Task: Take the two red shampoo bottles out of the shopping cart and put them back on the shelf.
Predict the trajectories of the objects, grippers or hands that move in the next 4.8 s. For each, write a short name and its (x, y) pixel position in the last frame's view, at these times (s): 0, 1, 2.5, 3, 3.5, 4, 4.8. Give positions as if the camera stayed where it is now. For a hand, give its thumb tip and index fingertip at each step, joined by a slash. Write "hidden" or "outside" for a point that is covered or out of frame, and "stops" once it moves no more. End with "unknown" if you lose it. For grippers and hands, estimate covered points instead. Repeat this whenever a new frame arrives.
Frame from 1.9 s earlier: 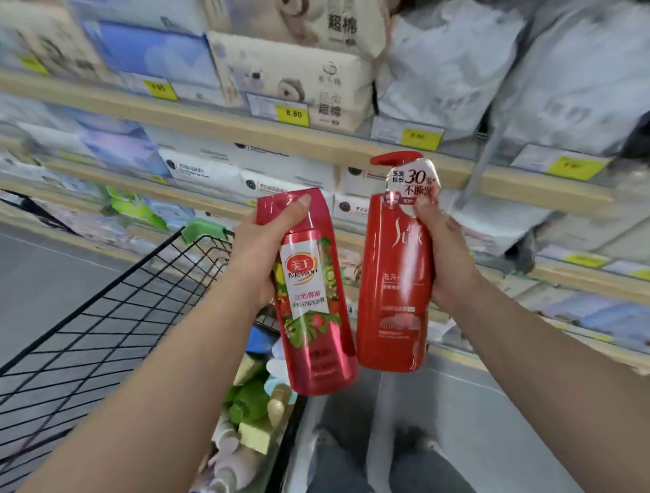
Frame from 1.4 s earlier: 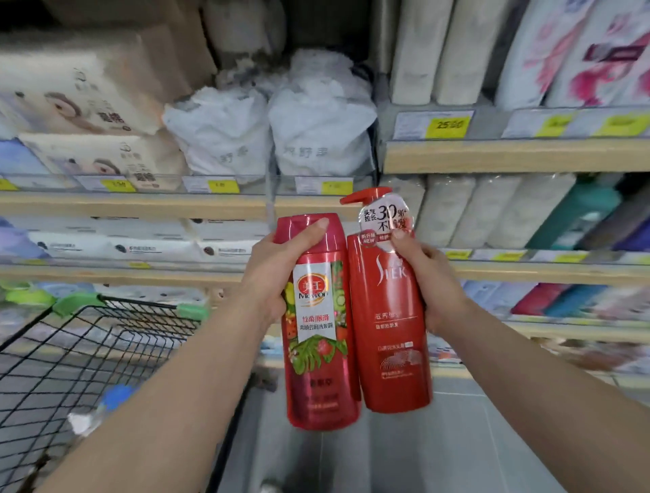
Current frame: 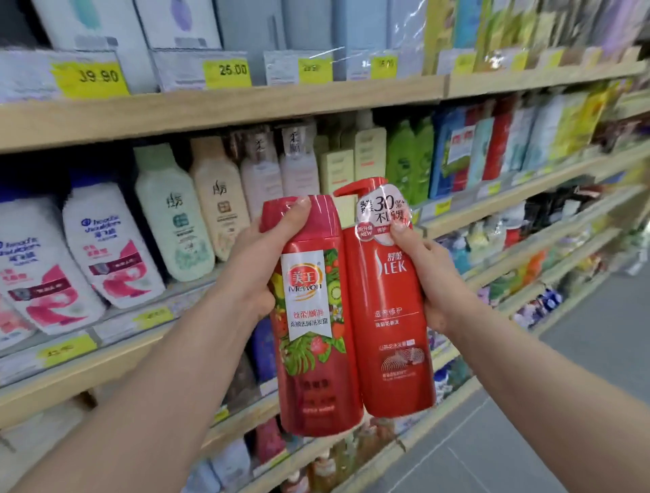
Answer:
pink-red Mewon shampoo bottle: (313, 317) (504, 178) (599, 102) (547, 115) (507, 137) (490, 143) (476, 148)
red Slek pump bottle: (389, 305) (545, 181) (616, 93) (566, 116) (541, 127) (515, 140) (511, 142)
left hand: (316, 204)/(314, 212) (513, 114)/(494, 127) (628, 76)/(570, 72) (550, 112)/(529, 93) (500, 127)/(496, 113) (486, 121)/(478, 114) (479, 168)/(468, 155)
right hand: (381, 230)/(371, 249) (548, 137)/(526, 149) (639, 89)/(608, 73) (589, 114)/(552, 103) (563, 112)/(526, 115) (519, 146)/(509, 134) (517, 149)/(507, 137)

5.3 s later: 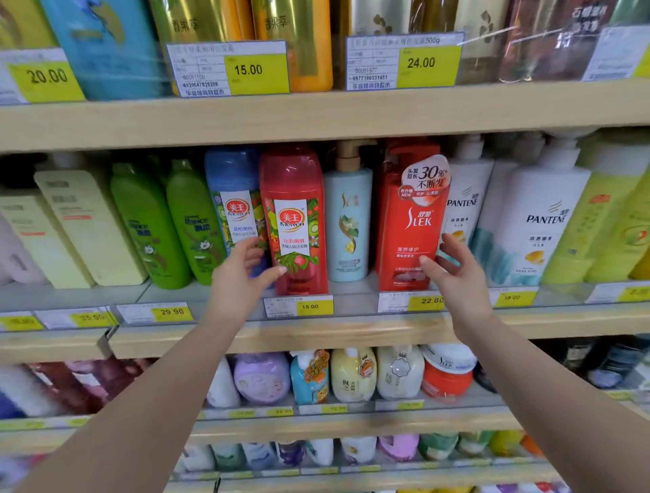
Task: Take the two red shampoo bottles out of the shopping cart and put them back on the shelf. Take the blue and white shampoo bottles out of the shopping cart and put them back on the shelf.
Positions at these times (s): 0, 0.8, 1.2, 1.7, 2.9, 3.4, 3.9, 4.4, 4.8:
left hand: (284, 268)/(261, 238) outside outside outside outside outside outside outside outside
right hand: (420, 255)/(437, 229) (26, 473)/(36, 450) outside outside outside outside outside outside outside

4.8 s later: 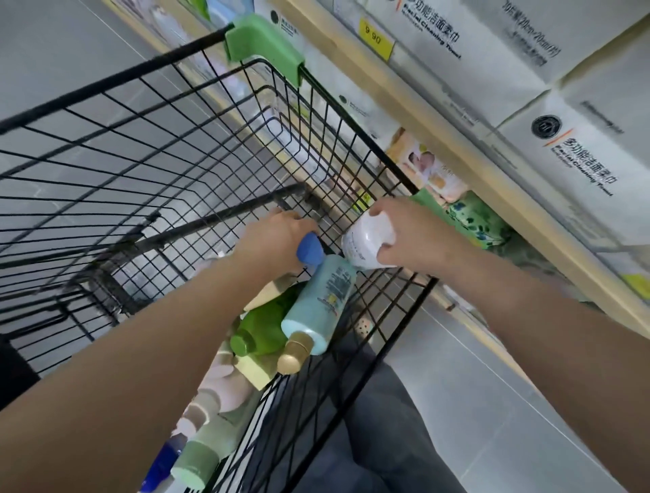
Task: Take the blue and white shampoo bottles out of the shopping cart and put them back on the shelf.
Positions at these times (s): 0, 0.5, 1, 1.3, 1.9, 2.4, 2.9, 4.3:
blue Mewon shampoo bottle: (310, 251) (317, 226) (315, 217) (314, 216) (310, 215) (353, 205) hidden hidden
white Pantene pump bottle: (368, 241) (371, 238) (366, 226) (365, 230) (369, 222) (485, 203) outside hidden
left hand: (300, 256)/(314, 223) (316, 243)/(315, 201) (310, 229)/(308, 186) (311, 230)/(306, 188) (316, 226)/(305, 183) (390, 94)/(394, 100) unknown
right hand: (375, 253)/(363, 210) (380, 243)/(385, 201) (364, 227)/(373, 183) (351, 244)/(365, 203) (363, 232)/(383, 192) (572, 162)/(571, 139) unknown

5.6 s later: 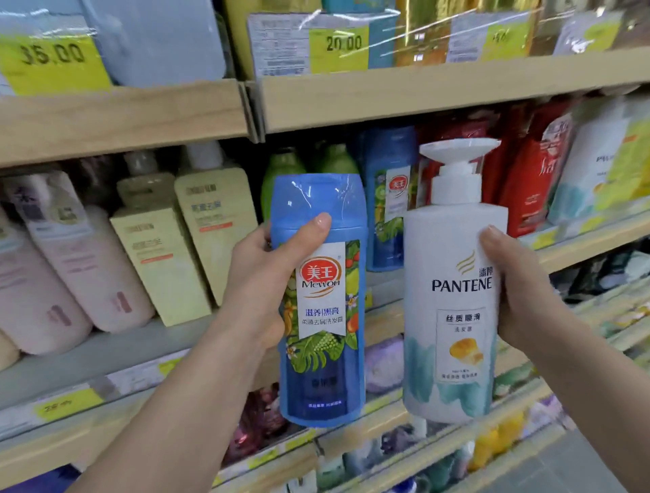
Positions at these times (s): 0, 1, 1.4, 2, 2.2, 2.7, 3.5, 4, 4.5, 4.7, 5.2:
blue Mewon shampoo bottle: (321, 300) (444, 187) (424, 200) (395, 210) (384, 211) (380, 212) (384, 211) (378, 209) stops
white Pantene pump bottle: (454, 300) outside (624, 142) (568, 167) (536, 177) (529, 181) (575, 169) outside outside outside (622, 154)
left hand: (330, 231)/(328, 221) (545, 160)/(449, 132) (509, 168)/(427, 148) (430, 172)/(405, 157) (396, 174)/(401, 152) (406, 167)/(370, 147) (414, 192)/(369, 134) (509, 179)/(486, 157) (541, 166)/(518, 135) (537, 165)/(503, 127) (546, 158)/(509, 118)
right hand: (499, 262)/(439, 249) outside/(603, 107) (622, 150)/(560, 133) (565, 154)/(517, 144) (514, 164)/(507, 142) (499, 144)/(497, 120) (525, 170)/(522, 129) outside outside outside (594, 152)/(594, 118)

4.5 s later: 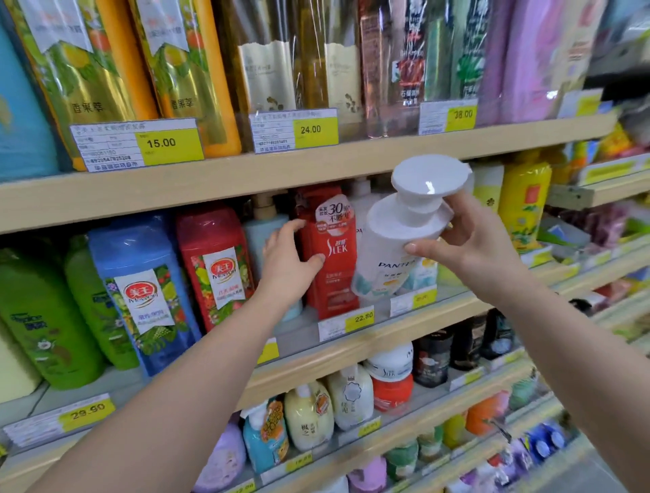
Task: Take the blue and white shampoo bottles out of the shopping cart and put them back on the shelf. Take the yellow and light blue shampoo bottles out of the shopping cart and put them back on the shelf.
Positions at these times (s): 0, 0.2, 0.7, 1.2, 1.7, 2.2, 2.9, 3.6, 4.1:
white Pantene pump bottle: (401, 236) (407, 231) (386, 241) (379, 245) (377, 246) (376, 243) (349, 257) hidden hidden
left hand: (320, 250)/(303, 216) (324, 247)/(295, 206) (339, 239)/(307, 195) (333, 240)/(319, 213) (331, 242)/(317, 214) (329, 249)/(315, 210) (208, 323)/(208, 301) unknown
right hand: (403, 248)/(415, 185) (409, 240)/(420, 184) (383, 233)/(382, 198) (355, 213)/(379, 192) (362, 210)/(381, 182) (377, 229)/(394, 193) (264, 312)/(258, 311) outside unknown

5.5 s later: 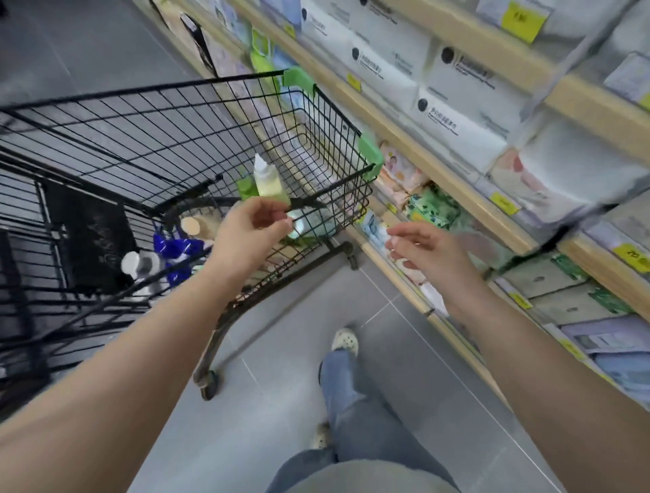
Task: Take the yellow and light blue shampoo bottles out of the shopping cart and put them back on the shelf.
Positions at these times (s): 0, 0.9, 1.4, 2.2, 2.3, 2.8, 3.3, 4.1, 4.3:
pale yellow bottle with white pump: (269, 183) (269, 183) (269, 182) (290, 173) (290, 179) (292, 180) (289, 177) (285, 178) (281, 156)
light blue bottle with gold pump: (308, 223) (298, 203) (306, 206) (313, 173) (313, 175) (316, 180) (306, 169) (313, 168) (314, 138)
left hand: (288, 216)/(290, 201) (250, 183)/(247, 146) (260, 190)/(280, 159) (292, 177)/(299, 154) (280, 188)/(295, 165) (283, 184)/(293, 160) (284, 178)/(284, 165) (284, 178)/(276, 162) (282, 156)/(274, 135)
right hand: (387, 238)/(384, 232) (297, 213)/(283, 207) (295, 228)/(283, 229) (307, 167)/(317, 160) (303, 168)/(315, 161) (308, 175)/(319, 166) (298, 178)/(302, 161) (311, 174)/(323, 152) (316, 148)/(333, 125)

